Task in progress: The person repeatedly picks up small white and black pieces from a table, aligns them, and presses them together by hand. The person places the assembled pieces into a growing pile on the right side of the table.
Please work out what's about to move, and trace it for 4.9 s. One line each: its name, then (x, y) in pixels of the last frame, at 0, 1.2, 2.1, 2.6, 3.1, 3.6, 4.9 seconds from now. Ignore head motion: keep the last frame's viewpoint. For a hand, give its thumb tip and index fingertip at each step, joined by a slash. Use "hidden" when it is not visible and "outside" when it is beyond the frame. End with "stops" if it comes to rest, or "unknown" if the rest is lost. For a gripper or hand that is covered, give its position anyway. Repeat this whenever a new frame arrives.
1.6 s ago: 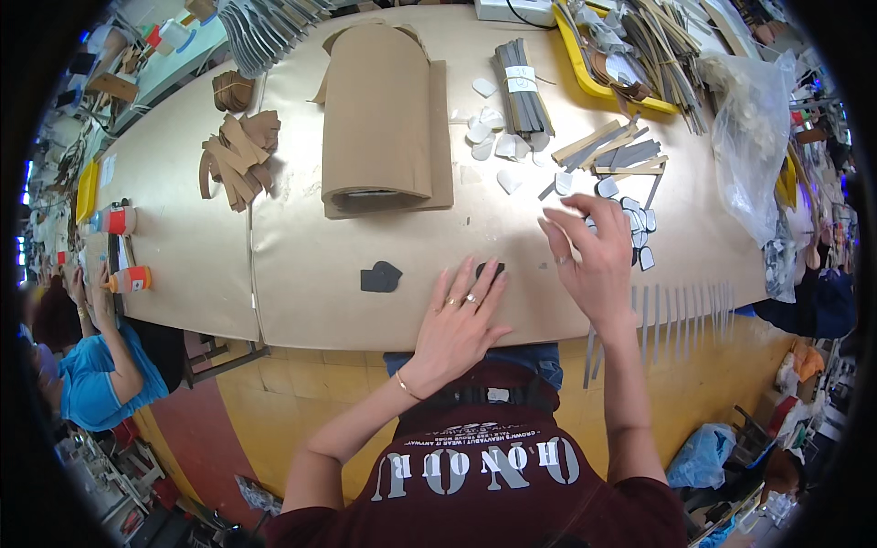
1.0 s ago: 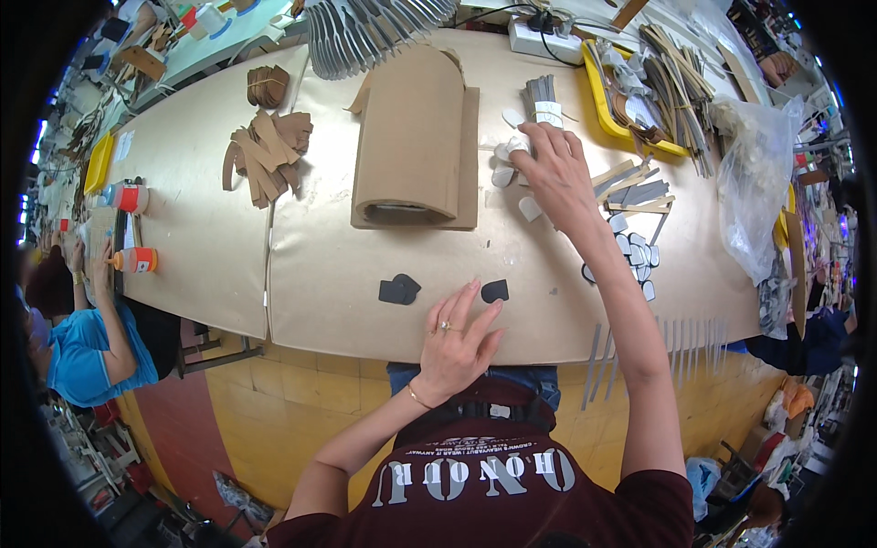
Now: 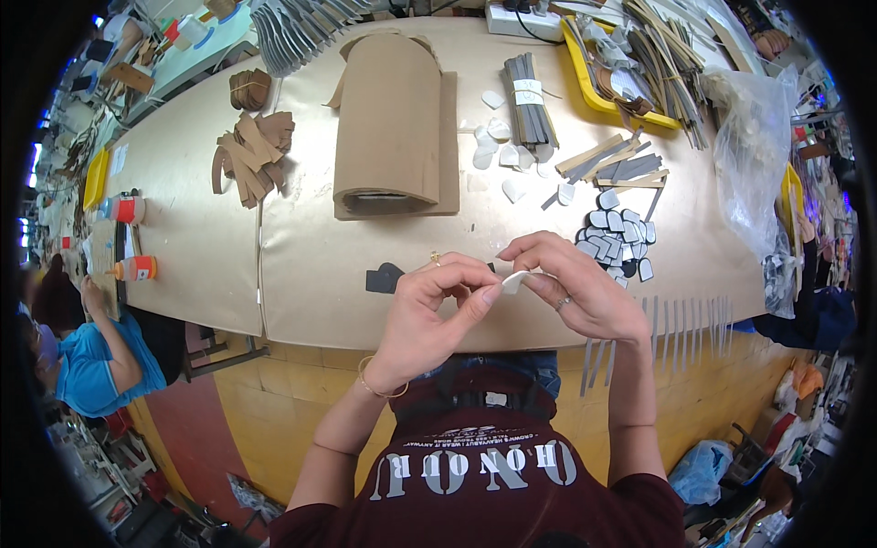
white rounded piece: (514, 279) (506, 265) (508, 264) (509, 261) (574, 228) (574, 209) (554, 205)
left hand: (491, 295)/(497, 288) (493, 288)/(498, 273) (494, 286)/(500, 272) (495, 284)/(498, 270) (475, 221)/(474, 200) (557, 238)/(569, 220) (538, 234)/(543, 217)
right hand: (523, 286)/(516, 268) (516, 291)/(519, 277) (516, 289)/(519, 277) (518, 286)/(520, 276) (586, 248)/(580, 244) (575, 242)/(578, 228) (558, 237)/(561, 225)

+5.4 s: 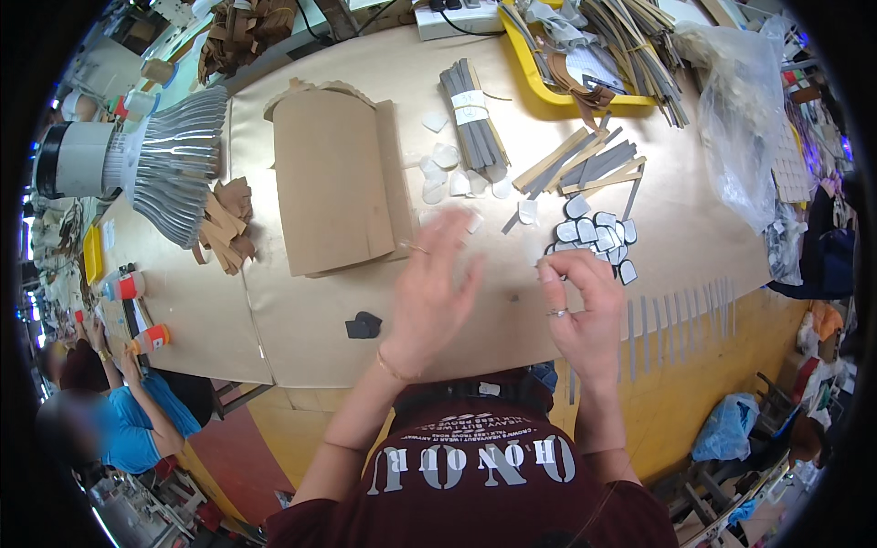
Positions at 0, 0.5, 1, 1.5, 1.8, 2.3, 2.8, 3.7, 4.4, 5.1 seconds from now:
white rounded piece: (539, 260) (497, 276) (495, 285) (457, 259) (463, 265) (484, 273) (488, 273) (488, 275) (501, 312) (466, 338)
left hand: (476, 256)/(470, 223) (487, 295)/(489, 268) (485, 294)/(491, 274) (440, 269)/(445, 258) (445, 275)/(453, 263) (470, 290)/(474, 270) (476, 293)/(479, 273) (478, 289)/(479, 272) (463, 298)/(463, 257) (459, 348)/(460, 334)
right hand: (544, 272)/(545, 264) (504, 292)/(504, 282) (501, 296)/(505, 290) (537, 245)/(545, 246) (494, 270)/(507, 269) (488, 295)/(489, 283) (492, 292)/(494, 285) (493, 288)/(496, 282) (524, 316)/(517, 311) (465, 352)/(463, 334)

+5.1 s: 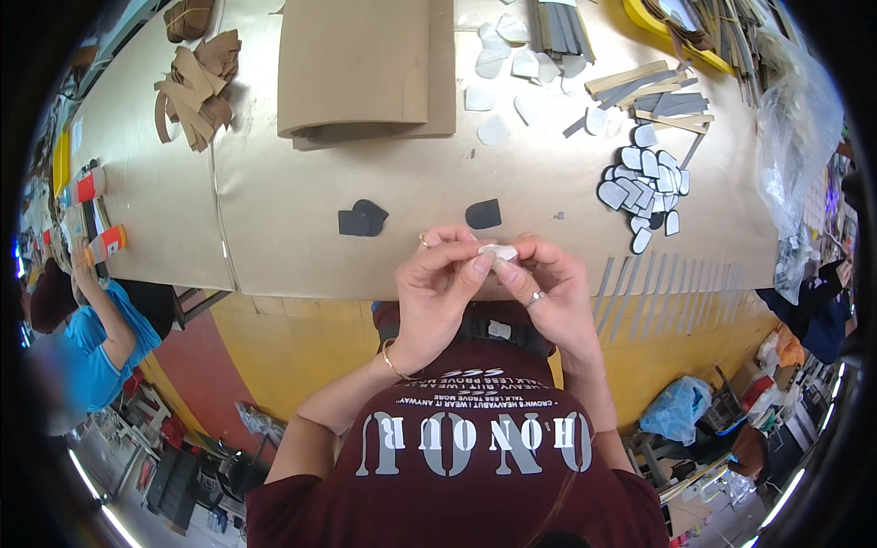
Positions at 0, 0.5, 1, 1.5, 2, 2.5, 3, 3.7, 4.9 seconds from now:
black rounded piece: (482, 214) (482, 214) (482, 214) (482, 214) (482, 214) (482, 214) (482, 214) (485, 214) (585, 207)
white rounded piece: (497, 253) (482, 241) (493, 214) (490, 216) (491, 216) (490, 214) (489, 216) (488, 215) (585, 203)
left hand: (487, 265)/(492, 248) (474, 258)/(474, 247) (457, 248)/(466, 225) (458, 246)/(471, 223) (459, 248)/(475, 218) (457, 250)/(478, 218) (457, 251)/(478, 218) (457, 251)/(475, 217) (369, 236)/(360, 220)
right hand: (493, 271)/(492, 249) (492, 250)/(492, 244) (504, 218)/(516, 220) (503, 217)/(513, 214) (501, 217)/(512, 213) (499, 216)/(512, 214) (497, 223)/(511, 220) (485, 248)/(493, 209) (573, 207)/(594, 193)

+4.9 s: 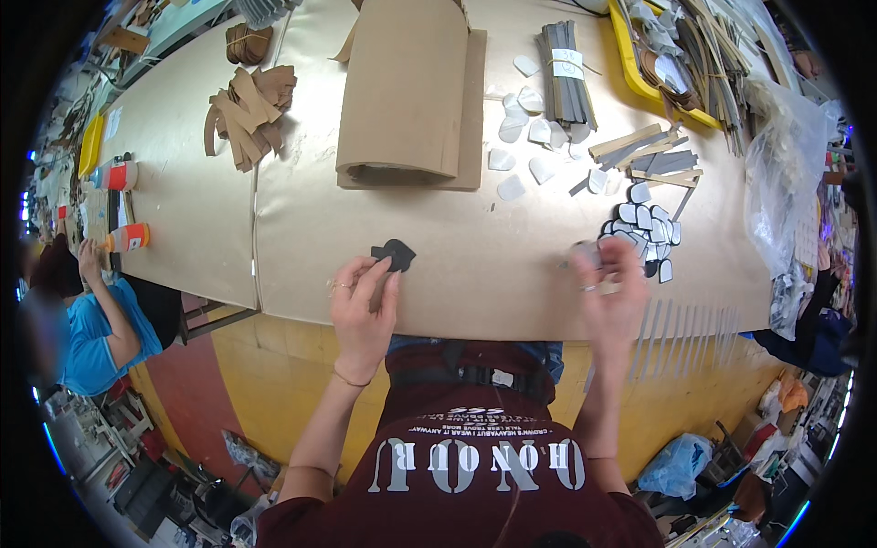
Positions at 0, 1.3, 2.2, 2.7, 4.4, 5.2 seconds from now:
white rounded piece: (511, 189) (511, 189) (511, 187) (522, 286) (517, 291) (513, 274)
black rounded piece: (382, 256) (514, 277) (510, 271) stops
left hand: (392, 275)/(386, 259) (480, 296)/(479, 268) (482, 291)/(492, 267) (499, 310)/(502, 285) (486, 305)/(488, 290) unknown
right hand: (576, 257)/(594, 245) (520, 291)/(525, 272) (519, 186)/(532, 172) (513, 299)/(531, 279) (520, 298)/(522, 293) (519, 274)/(524, 279)

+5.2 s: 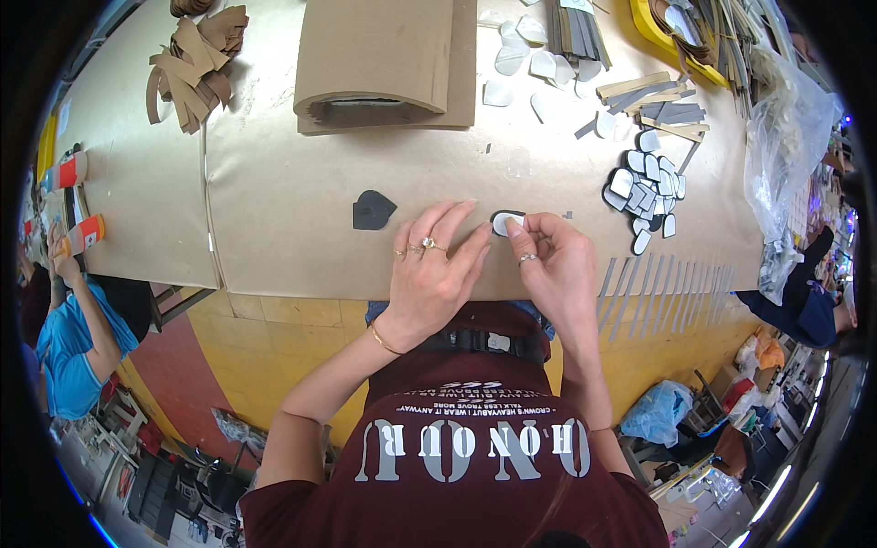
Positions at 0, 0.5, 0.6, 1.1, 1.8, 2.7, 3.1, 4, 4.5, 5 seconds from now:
white rounded piece: (508, 225) (508, 222) (507, 221) (507, 223) (506, 222) (505, 221) (621, 211) hidden hidden hidden
black rounded piece: (507, 222) (507, 222) (507, 222) (507, 222) (506, 222) (503, 220) (620, 210) hidden hidden hidden
black rounded piece: (375, 208) (375, 208) (375, 208) (375, 208) (375, 208) (375, 208) (375, 208) (332, 210) (427, 216) (534, 228)
black rounded piece: (363, 221) (363, 221) (363, 221) (363, 221) (363, 221) (363, 221) (367, 217) (375, 210) stops
right hand: (514, 225)/(519, 229) (513, 227)/(520, 233) (514, 229)/(521, 233) (517, 231)/(521, 235) (486, 257)/(503, 219) (507, 231)/(521, 210) (618, 215)/(631, 206) (412, 230)/(410, 203) (528, 275)/(506, 233) (555, 189)/(559, 167)

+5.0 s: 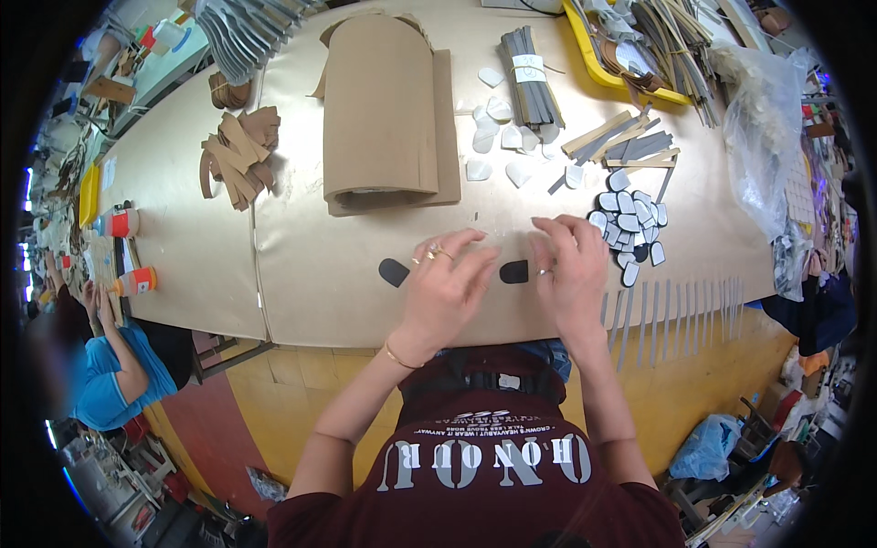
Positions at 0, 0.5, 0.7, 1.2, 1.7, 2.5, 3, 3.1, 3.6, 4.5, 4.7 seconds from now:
white rounded piece: hidden hidden (525, 145) (505, 208) (501, 207) (504, 221) (505, 217) (500, 216) (499, 208) (474, 222) (475, 224)
left hand: (487, 269)/(490, 254) (479, 301)/(485, 287) (473, 289)/(476, 276) (503, 230)/(498, 204) (496, 233)/(499, 209) (492, 229)/(494, 215) (490, 222)/(494, 214) (483, 218)/(485, 211) (489, 217)/(488, 203) (466, 211)/(476, 209) (470, 213)/(479, 208)
right hand: (539, 240)/(538, 221) (511, 156)/(514, 144) (520, 148)/(521, 140) (520, 207)/(511, 206) (518, 228)/(516, 219) (520, 231)/(524, 227) (533, 228)/(528, 224) (536, 226)/(531, 221) (513, 217)/(512, 207) (553, 188)/(559, 185) (542, 194)/(557, 193)

